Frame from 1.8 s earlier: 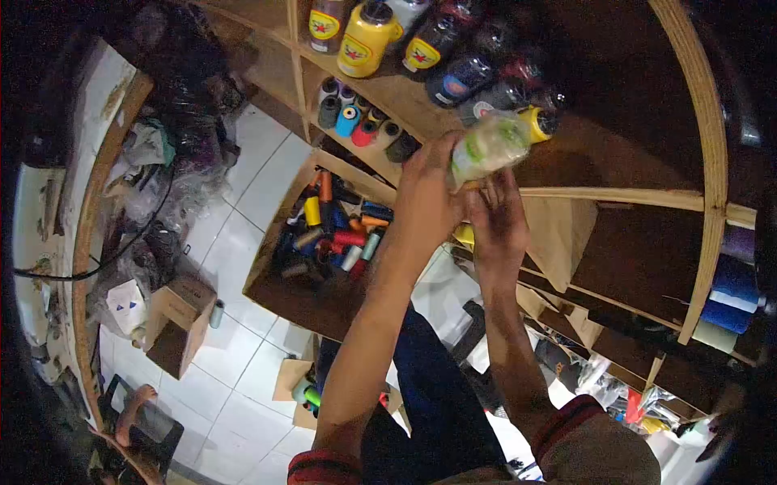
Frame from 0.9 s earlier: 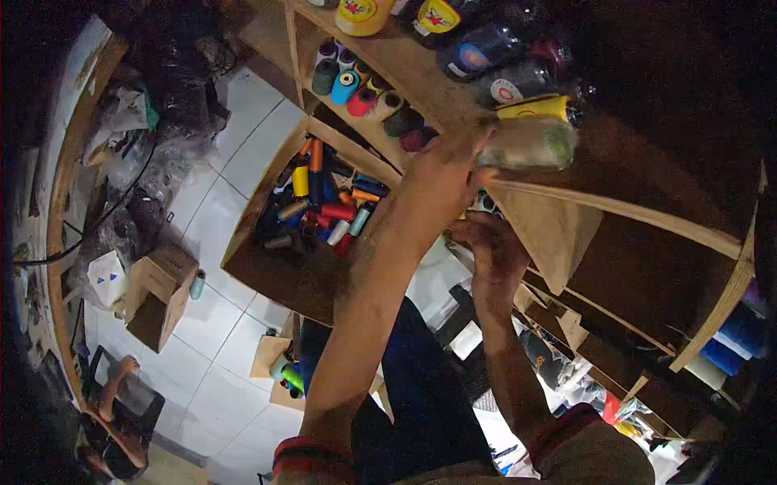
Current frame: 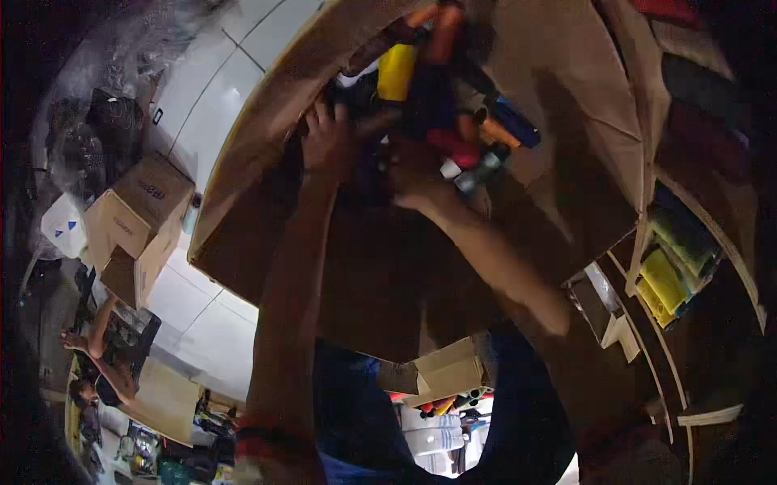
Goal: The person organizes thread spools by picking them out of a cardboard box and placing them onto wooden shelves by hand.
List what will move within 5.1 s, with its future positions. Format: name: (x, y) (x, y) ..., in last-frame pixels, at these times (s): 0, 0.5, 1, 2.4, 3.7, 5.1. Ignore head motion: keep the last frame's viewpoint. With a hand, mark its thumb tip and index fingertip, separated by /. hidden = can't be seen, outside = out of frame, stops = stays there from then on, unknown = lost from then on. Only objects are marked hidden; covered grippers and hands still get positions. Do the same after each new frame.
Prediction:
left hand: (353, 131)/(336, 107) (376, 144)/(351, 121) (392, 167)/(377, 143) (355, 121)/(334, 107) (370, 249)/(370, 229) unknown
right hand: (377, 175)/(378, 158) (381, 173)/(384, 160) (376, 188)/(383, 175) (377, 134)/(384, 120) (412, 216)/(420, 188) unknown

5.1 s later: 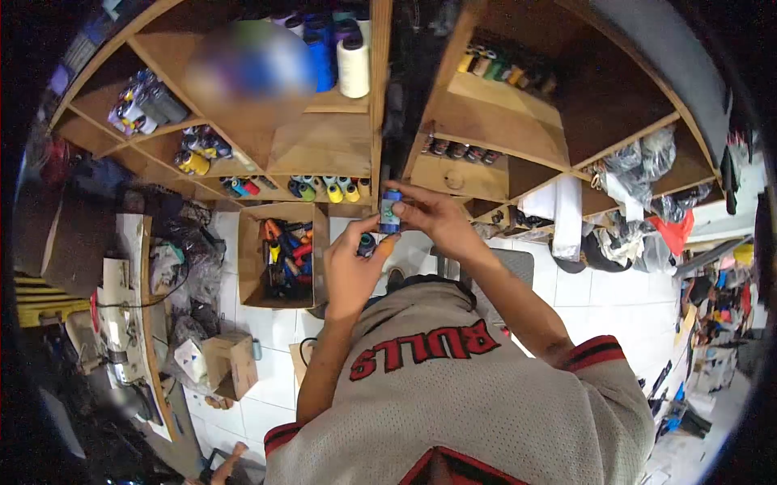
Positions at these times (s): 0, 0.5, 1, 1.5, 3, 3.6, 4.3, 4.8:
small blue spool: (390, 210) (537, 108) hidden hidden hidden hidden hidden hidden
small dark teal spool: (367, 245) (408, 221) (451, 186) (479, 143) (546, 109) hidden hidden hidden
left hand: (394, 240)/(375, 218) (407, 225)/(411, 203) (455, 198)/(445, 169) (489, 161)/(474, 135) (406, 190)/(395, 167) (286, 257)/(282, 249) (287, 279)/(287, 283) (300, 269)/(288, 272)
right hand: (397, 208)/(388, 189) (539, 109)/(544, 103) (531, 84)/(543, 83) (516, 131)/(509, 127) (547, 102)/(547, 103) (303, 250)/(306, 252) (302, 252)/(303, 247) (306, 260)/(305, 254)

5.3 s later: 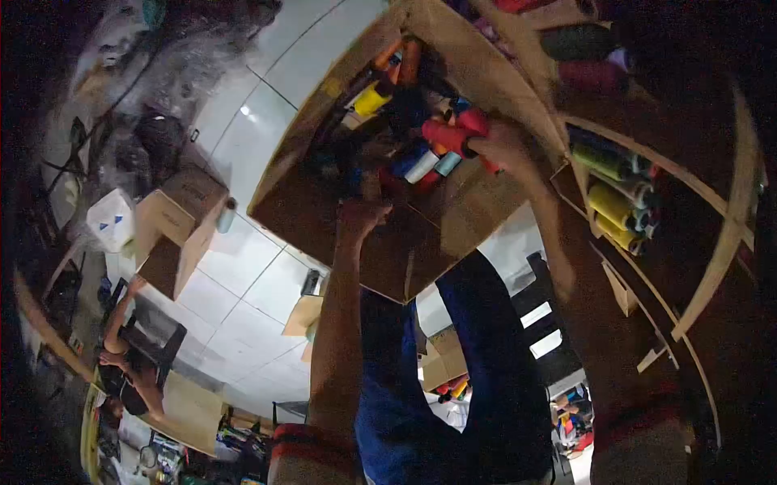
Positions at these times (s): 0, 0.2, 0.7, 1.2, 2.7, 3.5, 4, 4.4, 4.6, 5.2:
red thread spool: (447, 136) (481, 186) hidden hidden hidden hidden (750, 185) hidden hidden hidden
red thread spool: (476, 126) (519, 178) hidden hidden hidden hidden hidden hidden hidden hidden
blue thread spool: hidden (326, 191) outside hidden hidden hidden hidden hidden hidden hidden
tan spool with blue core: (364, 212) (357, 236) outside hidden hidden hidden outside outside outside outside
left hand: (388, 203)/(377, 194) (382, 259)/(380, 250) outside unknown
right hand: (465, 146)/(471, 133) (504, 197)/(502, 162) outside unknown

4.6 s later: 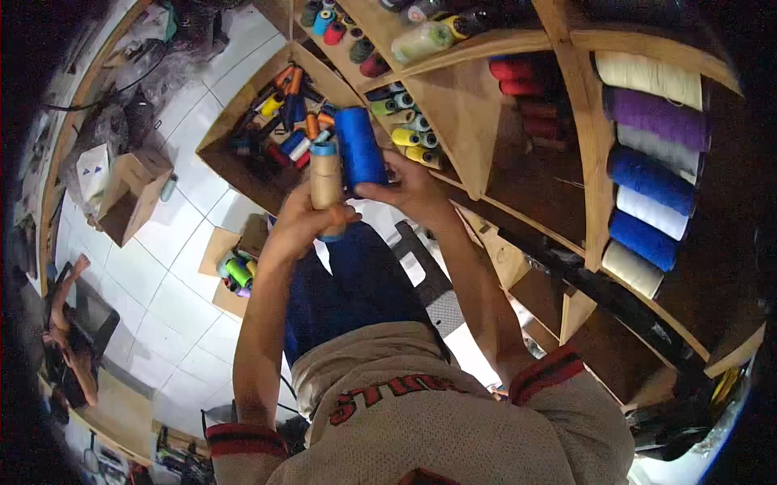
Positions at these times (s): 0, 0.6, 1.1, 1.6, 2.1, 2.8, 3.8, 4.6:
blue thread spool: (361, 152) (524, 104) stops
tan spool with blue core: (325, 188) (295, 196) (310, 193) (494, 146) hidden hidden hidden hidden
white spool with pink core: (300, 149) (300, 149) (300, 149) (300, 149) (300, 149) (300, 149) (302, 141) (293, 128)
blue thread spool: (293, 142) (293, 142) (293, 142) (293, 142) (293, 142) (293, 142) hidden (284, 129)
pale teal thread spool: (318, 140) (318, 140) (318, 140) (318, 140) (318, 140) (318, 140) (310, 143) (306, 109)
left hand: (348, 211)/(344, 181) (322, 210)/(316, 177) (315, 202)/(320, 179) (397, 196)/(364, 146) (298, 223)/(275, 194) (278, 158)/(273, 152) (303, 148)/(287, 132) (297, 132)/(280, 120)
right hand: (362, 195)/(363, 162) (506, 106)/(521, 101) (492, 109)/(493, 105) (469, 156)/(473, 146) (516, 126)/(522, 125) (307, 150)/(302, 142) (320, 147)/(321, 138) (302, 125)/(306, 112)

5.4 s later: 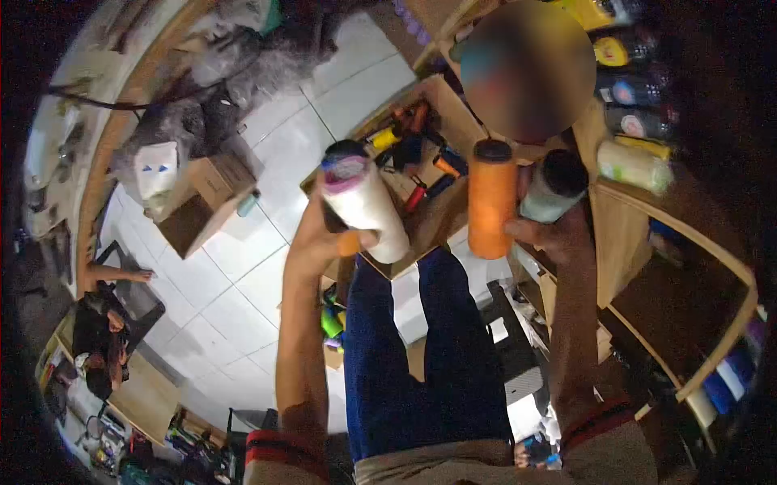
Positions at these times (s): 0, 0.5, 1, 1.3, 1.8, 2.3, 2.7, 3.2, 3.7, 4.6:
white spool with pink core: (365, 209) (481, 463) outside (561, 479) (561, 435) (530, 428) (523, 415) (528, 435) (559, 453) (456, 435)
blue thread spool: (345, 155) (471, 332) outside (599, 443) (596, 398) hidden hidden hidden (568, 425) (479, 408)
orange thread spool: (492, 200) (526, 471) outside (585, 476) (596, 441) (579, 439) (574, 429) (579, 449) (599, 464) (654, 254)
pale teal thread spool: (552, 188) outside (653, 463) (663, 311) (662, 258) (665, 264) (668, 269) (671, 277) (712, 393) hidden
left hand: (372, 240)/(353, 167) (474, 474)/(491, 382) outside/(602, 450) outside/(614, 400) (571, 458)/(589, 354) (538, 450)/(559, 359) (530, 437)/(542, 354) (540, 452)/(553, 365) (563, 462)/(575, 400) (464, 442)/(448, 393)
right hand: (507, 232)/(519, 171) (525, 482)/(582, 399) (638, 443)/(639, 415) (660, 307)/(661, 299) (665, 252)/(671, 250) (668, 247)/(673, 243) (666, 245)/(672, 241) (661, 272)/(660, 263) (583, 466)/(594, 419) (658, 264)/(654, 261)

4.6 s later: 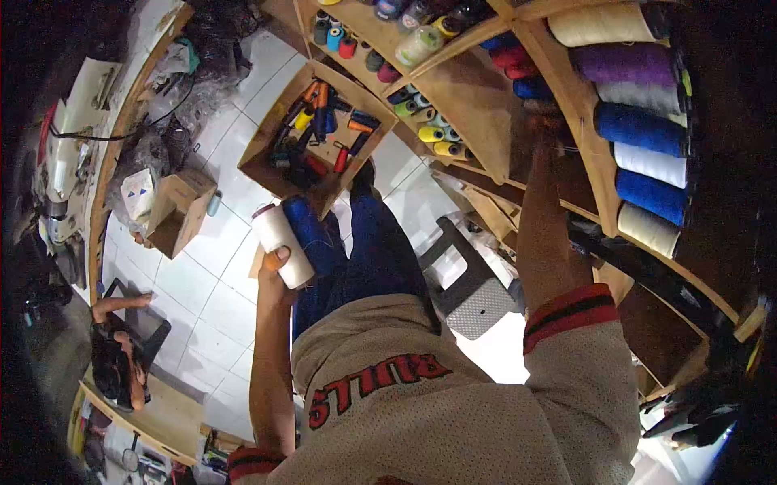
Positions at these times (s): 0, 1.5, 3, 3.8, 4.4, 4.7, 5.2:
white spool with pink core: (283, 246) (200, 276) (256, 352) (237, 364) (229, 361) (235, 343) (244, 341)
blue thread spool: (312, 236) (384, 195) (233, 346) (215, 305) (199, 305) (200, 279) (244, 284)
orange thread spool: (546, 125) (554, 157) (554, 157) (554, 157) (554, 157) (554, 157) hidden
left hand: (283, 245)/(293, 232) (211, 291)/(203, 216) (277, 341)/(251, 277) (244, 356)/(220, 298) (235, 344)/(206, 298) (229, 315)/(209, 278) (271, 329)/(244, 280)
right hand: (548, 130)/(547, 130) (415, 192)/(369, 172) (253, 377)/(236, 290) (301, 339)/(288, 293) (288, 377)/(251, 336) (392, 377)/(315, 334) unknown

